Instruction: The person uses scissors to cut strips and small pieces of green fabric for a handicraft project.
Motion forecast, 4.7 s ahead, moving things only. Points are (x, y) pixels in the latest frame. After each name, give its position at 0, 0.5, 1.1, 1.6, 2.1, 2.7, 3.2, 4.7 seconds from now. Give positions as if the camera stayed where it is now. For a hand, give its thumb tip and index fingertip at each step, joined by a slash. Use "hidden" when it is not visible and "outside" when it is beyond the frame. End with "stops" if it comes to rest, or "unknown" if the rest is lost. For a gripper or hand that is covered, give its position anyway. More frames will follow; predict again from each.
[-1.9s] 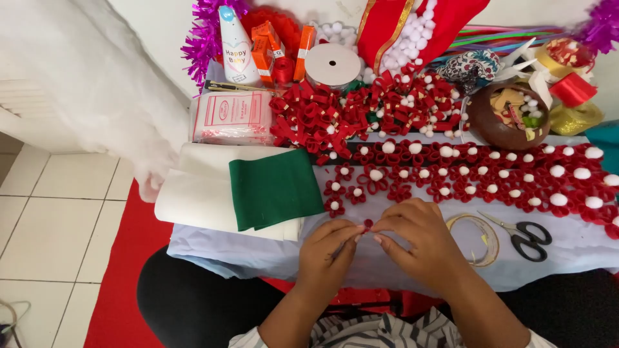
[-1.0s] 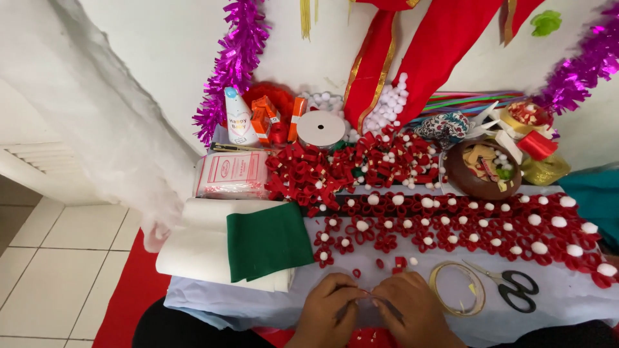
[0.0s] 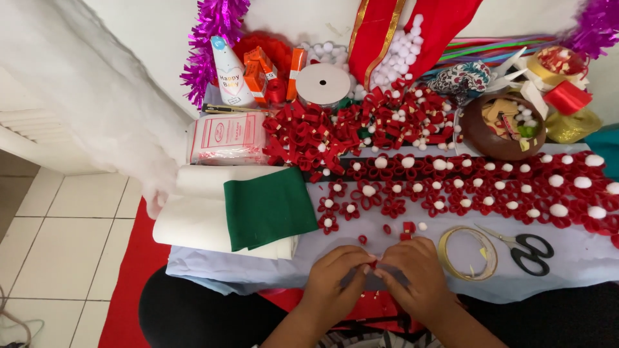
small red ribbon loop: (373, 263) (371, 265) (370, 267) (377, 260) (374, 264) (375, 262) (373, 259) (366, 243)
left hand: (366, 272)/(371, 259) (370, 273)/(372, 259) (371, 277)/(371, 258) (369, 271)/(368, 257) (372, 272)/(371, 257) (371, 273)/(372, 258) (368, 271)/(371, 251) (354, 260)/(361, 236)
right hand: (378, 276)/(380, 264) (373, 276)/(379, 260) (371, 279)/(376, 264) (375, 273)/(381, 255) (370, 274)/(379, 259) (383, 272)/(384, 259) (380, 266)/(378, 255) (376, 247)/(375, 215)

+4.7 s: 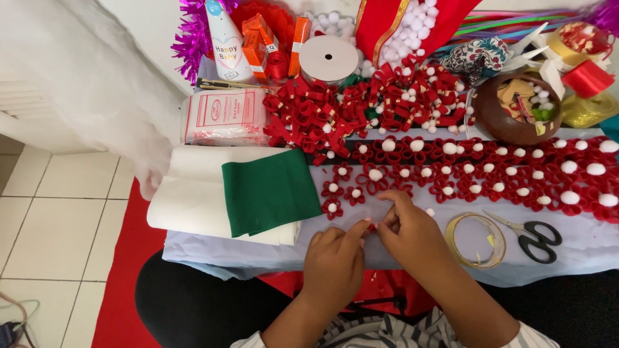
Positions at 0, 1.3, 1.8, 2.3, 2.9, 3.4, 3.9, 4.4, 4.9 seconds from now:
small red ribbon loop: (395, 213) (395, 213) (392, 214) (393, 235) (382, 246) (377, 246) (378, 244) (380, 236) (381, 235)
left hand: (359, 244)/(368, 220) (360, 250)/(373, 222) (363, 250)/(375, 228) (365, 250)/(374, 231) (371, 250)/(374, 240) (366, 247)/(372, 238) (367, 246)/(376, 232) (363, 249)/(369, 236) (368, 249)/(373, 241)
right hand: (381, 230)/(381, 197) (413, 222)/(408, 209) (402, 219)/(390, 209) (395, 242)/(394, 228) (387, 253)/(385, 241) (392, 254)/(388, 248) (388, 251)/(387, 244) (389, 245)/(385, 238) (399, 243)/(392, 231)

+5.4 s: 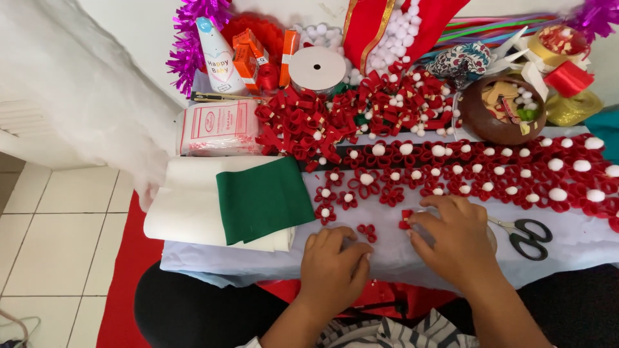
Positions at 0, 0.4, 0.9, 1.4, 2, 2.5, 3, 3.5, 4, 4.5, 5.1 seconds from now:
small red ribbon loop: (404, 225) (405, 225) (385, 254) (374, 252) (373, 251) (374, 249) (371, 247) (368, 242) (364, 238) stops
left hand: (367, 258)/(368, 249) (364, 257)/(368, 247) (379, 265)/(380, 252) (368, 262)/(369, 251) (368, 260)/(365, 249) (365, 261)/(369, 248) (368, 258)/(371, 249) (357, 244)/(358, 236) stops
right hand: (412, 235)/(412, 221) (411, 234)/(412, 223) (394, 261)/(392, 255) (382, 260)/(384, 250) (382, 259)/(384, 249) (380, 256)/(384, 250) (378, 255)/(380, 247) (380, 246)/(382, 240) (377, 247)/(379, 241) (377, 245)/(379, 240) (399, 242)/(396, 233)

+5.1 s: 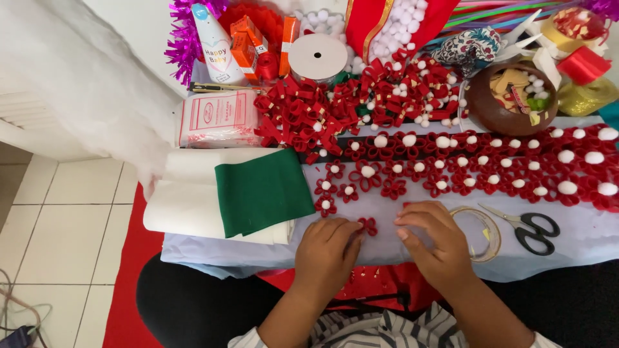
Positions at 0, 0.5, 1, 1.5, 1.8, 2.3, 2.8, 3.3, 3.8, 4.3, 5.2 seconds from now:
small red ribbon loop: (407, 205) (407, 205) (407, 205) (413, 208) (402, 217) (372, 245) (371, 243) (371, 246) (377, 248) stops
left hand: (359, 238)/(358, 225) (358, 241)/(361, 232) (359, 245)/(359, 234) (362, 249)/(363, 240) (364, 249)/(366, 239) (366, 252)/(366, 242) (367, 252)/(367, 235) (371, 251)/(370, 241) (373, 256)/(371, 246) (367, 252)/(370, 241) (368, 253)/(373, 244)
right hand: (400, 234)/(397, 225) (425, 212)/(429, 202) (421, 215)/(422, 200) (415, 205)/(423, 200) (405, 219)/(405, 214) (388, 241)/(383, 234) (376, 252)/(379, 243) (378, 252)/(381, 243) (380, 255)/(382, 245) (385, 248)/(388, 240) (383, 248)/(384, 243)

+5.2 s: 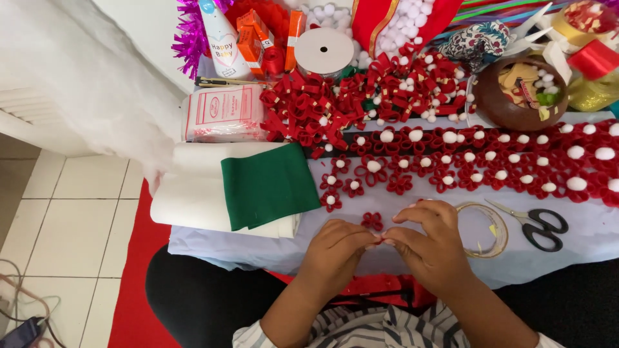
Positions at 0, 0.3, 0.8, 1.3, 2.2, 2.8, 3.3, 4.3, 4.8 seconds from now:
small red ribbon loop: (381, 239) (379, 240) (369, 230) (369, 229) (369, 229) (369, 229) (370, 230) (369, 230) (374, 230)
left hand: (371, 246)/(376, 237) (376, 247)/(377, 241) (372, 238)/(371, 234) (374, 237)/(373, 233) (374, 238)/(369, 228) (366, 238)/(363, 220) (365, 239)/(364, 218) (362, 234)/(362, 211) (365, 237)/(365, 211)
right hand: (386, 242)/(387, 237) (384, 240)/(387, 232) (390, 238)/(389, 221) (388, 234)/(386, 219) (387, 236)/(385, 219) (381, 237)/(383, 214) (383, 237)/(382, 214) (384, 235)/(380, 210) (395, 242)/(384, 212)

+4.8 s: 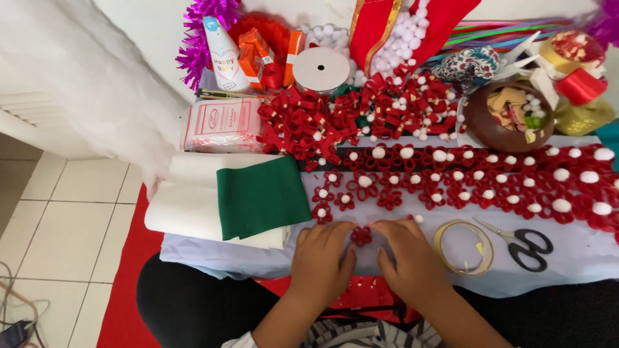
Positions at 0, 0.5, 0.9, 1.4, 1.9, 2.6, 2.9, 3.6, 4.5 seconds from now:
roll of yellow tape: (463, 247) (480, 250) (458, 287) (483, 304) (488, 331) outside outside outside (436, 337)
black-handled scissors: (517, 243) (517, 243) (517, 243) (526, 245) (570, 283) (506, 298) (504, 289) (504, 292) (491, 283)
left hand: (353, 249)/(353, 224) (390, 278)/(395, 263) (454, 318)/(458, 314) (471, 343)/(478, 336) outside outside outside outside outside
right hand: (382, 255)/(373, 226) (461, 278)/(468, 274) (522, 288)/(538, 264) (546, 269)/(538, 236) (566, 297)/(570, 254) (506, 326)/(497, 281) (493, 312)/(493, 273) (491, 326)/(484, 267) (474, 304)/(473, 252)

